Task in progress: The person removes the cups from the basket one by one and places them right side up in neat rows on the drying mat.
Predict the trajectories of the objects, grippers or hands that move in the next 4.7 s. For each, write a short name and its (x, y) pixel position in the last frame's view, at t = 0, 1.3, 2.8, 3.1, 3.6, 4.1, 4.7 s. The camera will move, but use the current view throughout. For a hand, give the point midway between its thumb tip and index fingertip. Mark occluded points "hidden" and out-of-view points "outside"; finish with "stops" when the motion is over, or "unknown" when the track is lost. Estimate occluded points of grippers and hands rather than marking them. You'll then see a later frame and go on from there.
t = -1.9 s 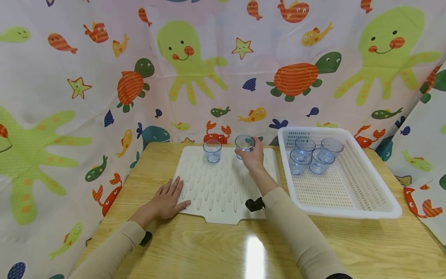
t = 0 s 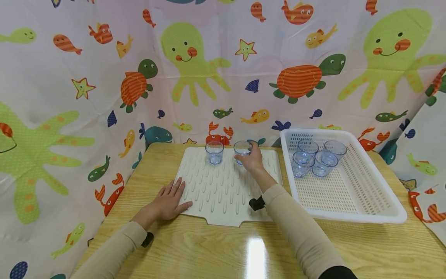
right hand: (244, 149) (243, 149) (246, 168) (245, 173) (245, 179) (260, 184) (295, 178)

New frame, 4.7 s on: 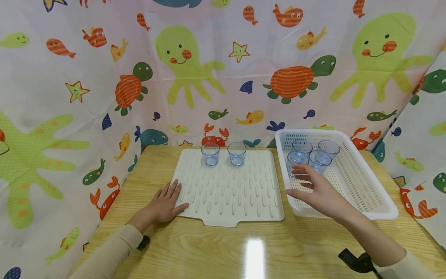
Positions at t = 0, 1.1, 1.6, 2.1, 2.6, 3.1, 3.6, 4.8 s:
clear blue plastic cup: (318, 162) (318, 162) (318, 162) (318, 162) (318, 162) (318, 162) (320, 166) (330, 156)
right hand: (289, 178) (335, 147) (334, 147) (325, 160) (323, 161) (321, 163) (317, 163) (327, 151)

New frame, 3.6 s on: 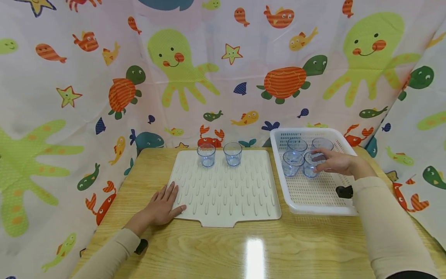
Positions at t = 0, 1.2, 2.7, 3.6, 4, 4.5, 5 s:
clear blue plastic cup: (314, 164) (323, 155) (319, 157) (301, 161) (292, 162) (271, 166) (254, 166)
right hand: (312, 162) (321, 150) (315, 154) (299, 157) (289, 158) (270, 163) (254, 162)

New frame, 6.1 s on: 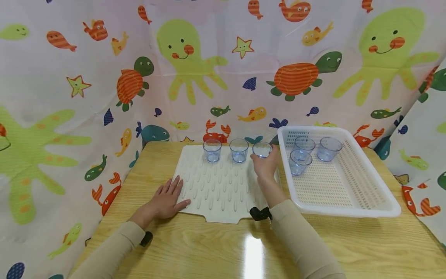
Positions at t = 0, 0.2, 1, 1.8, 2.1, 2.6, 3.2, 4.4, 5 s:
right hand: (264, 149) (265, 148) (263, 146) (266, 156) (262, 161) (256, 167) (251, 176) (277, 176) (304, 163)

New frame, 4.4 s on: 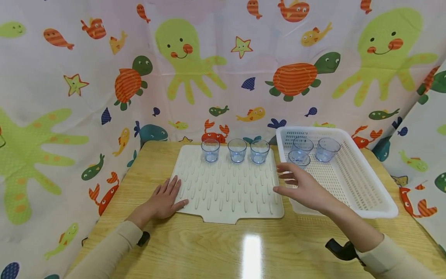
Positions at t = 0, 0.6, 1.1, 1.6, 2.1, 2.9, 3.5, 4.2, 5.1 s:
right hand: (275, 176) (303, 164) (313, 152) (309, 161) (303, 164) (296, 162) (297, 159) (299, 156) (291, 157)

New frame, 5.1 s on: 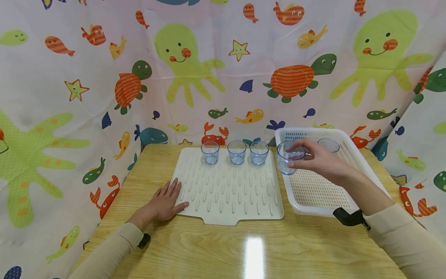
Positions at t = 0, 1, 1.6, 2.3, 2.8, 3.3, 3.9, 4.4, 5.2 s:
clear blue plastic cup: (290, 157) (244, 167) (222, 164) (207, 168) (202, 170) stops
right hand: (289, 157) (244, 166) (222, 163) (209, 167) (204, 167) (205, 167) (215, 172) (220, 176) (228, 180)

